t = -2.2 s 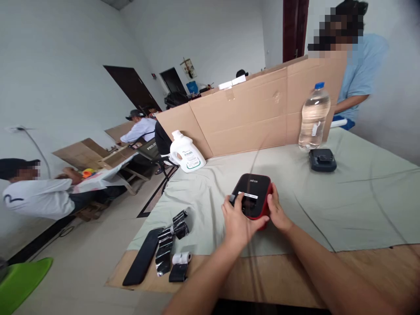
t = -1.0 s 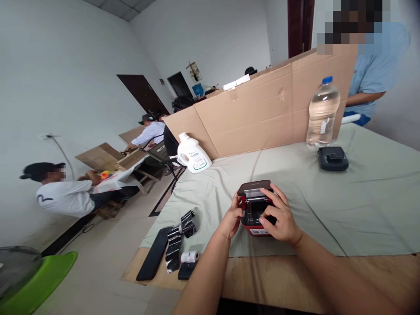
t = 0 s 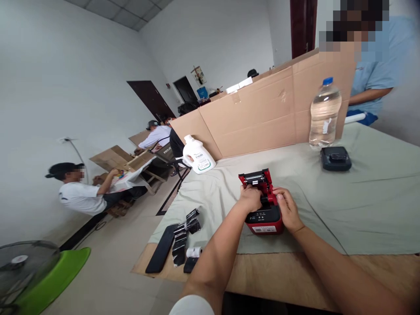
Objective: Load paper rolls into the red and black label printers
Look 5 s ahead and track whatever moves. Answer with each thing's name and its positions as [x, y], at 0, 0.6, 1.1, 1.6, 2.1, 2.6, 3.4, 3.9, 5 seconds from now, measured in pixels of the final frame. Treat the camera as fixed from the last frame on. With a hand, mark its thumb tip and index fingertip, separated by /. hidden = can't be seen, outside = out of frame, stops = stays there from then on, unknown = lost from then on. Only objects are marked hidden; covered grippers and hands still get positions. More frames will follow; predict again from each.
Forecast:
black paper roll with short tail: hidden [212, 201] [206, 209] stops
black paper roll with long tail: [180, 242] hidden hidden [182, 239] [226, 251] [260, 206] [260, 213] [260, 213] hidden
left hand: [261, 204]/[264, 199] [212, 203]/[213, 198] [205, 207]/[204, 202] [181, 236]/[189, 221] [218, 246]/[232, 235] [258, 205]/[263, 197] [261, 203]/[248, 175] [256, 213]/[247, 190] [245, 216]/[247, 199]
right hand: [280, 195]/[274, 194] [277, 196]/[271, 196] [275, 196]/[270, 196] [275, 196]/[270, 196] [275, 195]/[270, 197] [274, 196]/[270, 197] [274, 196]/[270, 196] [269, 206]/[269, 191] [278, 193]/[275, 196]

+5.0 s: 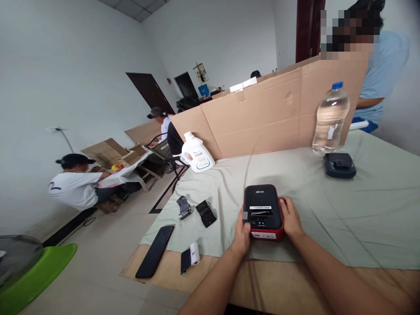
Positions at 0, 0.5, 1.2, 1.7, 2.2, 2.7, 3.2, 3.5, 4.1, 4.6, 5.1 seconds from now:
red label printer with black lid: [262, 211] [231, 184] [208, 176] stops
black label printer: [339, 165] [339, 165] [339, 165] [339, 165] [336, 163] [270, 187] [261, 208] [265, 210] [263, 211] [272, 220] [266, 229]
left hand: [248, 223]/[248, 203] [216, 185]/[221, 184] [203, 180]/[202, 178] [246, 202]/[250, 203] [253, 205]/[256, 205] [251, 203]/[252, 195] [259, 215]/[256, 196] [255, 206]/[260, 200] [252, 202]/[255, 207] [260, 212]/[261, 215] [252, 205]/[252, 213]
right hand: [282, 199]/[278, 201] [267, 207]/[267, 203] [265, 211]/[264, 208] [275, 211]/[272, 209] [325, 170]/[338, 160] [271, 202]/[274, 183] [263, 204]/[272, 189] [265, 205]/[274, 190] [272, 209]/[269, 189] [280, 193]/[273, 198] [270, 200]/[271, 211]

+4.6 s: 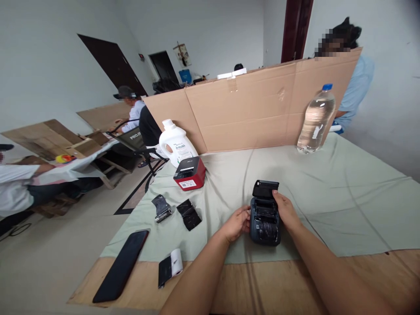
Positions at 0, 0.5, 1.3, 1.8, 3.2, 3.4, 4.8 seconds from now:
black label printer: [264, 219] [258, 228] [259, 230] stops
black paper roll with short tail: [189, 214] [189, 214] [189, 214] [189, 214] [189, 214] [189, 214] [262, 231]
curled black paper roll with white stripes: [264, 213] [264, 213] [259, 231] [258, 231] [147, 266] [147, 266] [147, 261]
left hand: [253, 211]/[253, 214] [243, 204]/[242, 213] [258, 220]/[260, 217] [258, 225]/[260, 217] [154, 252]/[155, 243] unknown
right hand: [273, 191]/[264, 196] [262, 198]/[262, 209] stops

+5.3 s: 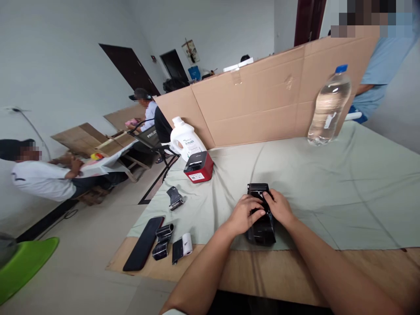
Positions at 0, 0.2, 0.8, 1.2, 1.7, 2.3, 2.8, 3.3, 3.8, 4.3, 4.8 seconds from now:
red label printer with black lid: [199, 167] [199, 167] [199, 167] [199, 167] [199, 167] [199, 167] [199, 167] [199, 167] [201, 167] [201, 167] [246, 182]
black label printer: [261, 220] [260, 220] [259, 221] [259, 223] [258, 224] [256, 221] [289, 174] [328, 161] stops
left hand: [265, 212]/[265, 211] [263, 215]/[263, 212] [238, 191]/[242, 194] [259, 209]/[255, 200] [260, 220]/[257, 199] [258, 215]/[253, 195] [255, 198]/[250, 199] [259, 202]/[254, 204] [206, 159]/[199, 159] [208, 166]/[196, 164] [252, 190]/[238, 182]
right hand: [265, 192]/[266, 199] [264, 192]/[266, 199] [276, 185]/[263, 199] [258, 201]/[263, 202] [257, 212]/[254, 203] [256, 207]/[254, 198] [288, 165]/[290, 168] [327, 145]/[330, 151] [269, 187]/[267, 190] [260, 205]/[260, 209] [266, 198]/[260, 191]

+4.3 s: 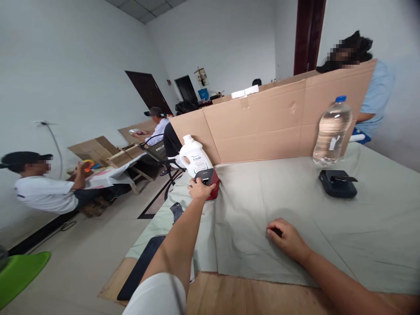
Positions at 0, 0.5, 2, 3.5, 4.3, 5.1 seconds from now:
red label printer with black lid: [207, 184] [255, 204] [263, 216] [267, 222] stops
black paper roll with long tail: hidden hidden hidden [269, 213] [192, 249] [196, 245]
left hand: [215, 184]/[203, 181] [261, 212]/[247, 203] [248, 223]/[248, 197] [264, 215]/[267, 209] [184, 237]/[189, 225] [180, 228]/[182, 216]
right hand: [269, 229]/[268, 233] [275, 221]/[268, 212] [269, 240]/[268, 230] [285, 227]/[279, 213] stops

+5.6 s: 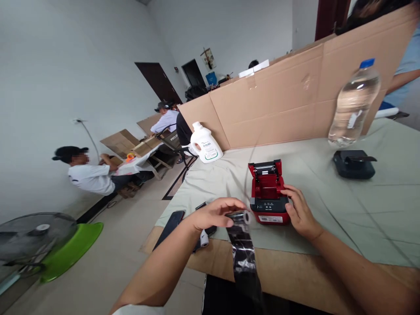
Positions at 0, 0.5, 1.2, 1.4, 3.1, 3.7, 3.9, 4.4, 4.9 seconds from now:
red label printer with black lid: [269, 199] [270, 199] [270, 200] [270, 197] [263, 194] [210, 167] [209, 168] stops
glossy gray-black paper roll: [241, 229] [271, 197] [271, 203] [271, 203] hidden hidden hidden hidden hidden
left hand: [235, 224]/[245, 211] [269, 193]/[275, 187] [258, 177]/[262, 168] [258, 195]/[264, 185] [245, 192]/[251, 186] [200, 166]/[207, 165] [194, 167]/[199, 167] [254, 194]/[256, 195] [254, 202]/[258, 207]
right hand: [287, 203]/[281, 192] [285, 215]/[279, 195] [276, 215]/[279, 197] [276, 214]/[283, 192] [284, 200]/[279, 189] [277, 209]/[271, 200] [277, 210]/[272, 200] [276, 213]/[272, 204] [283, 228]/[280, 215]

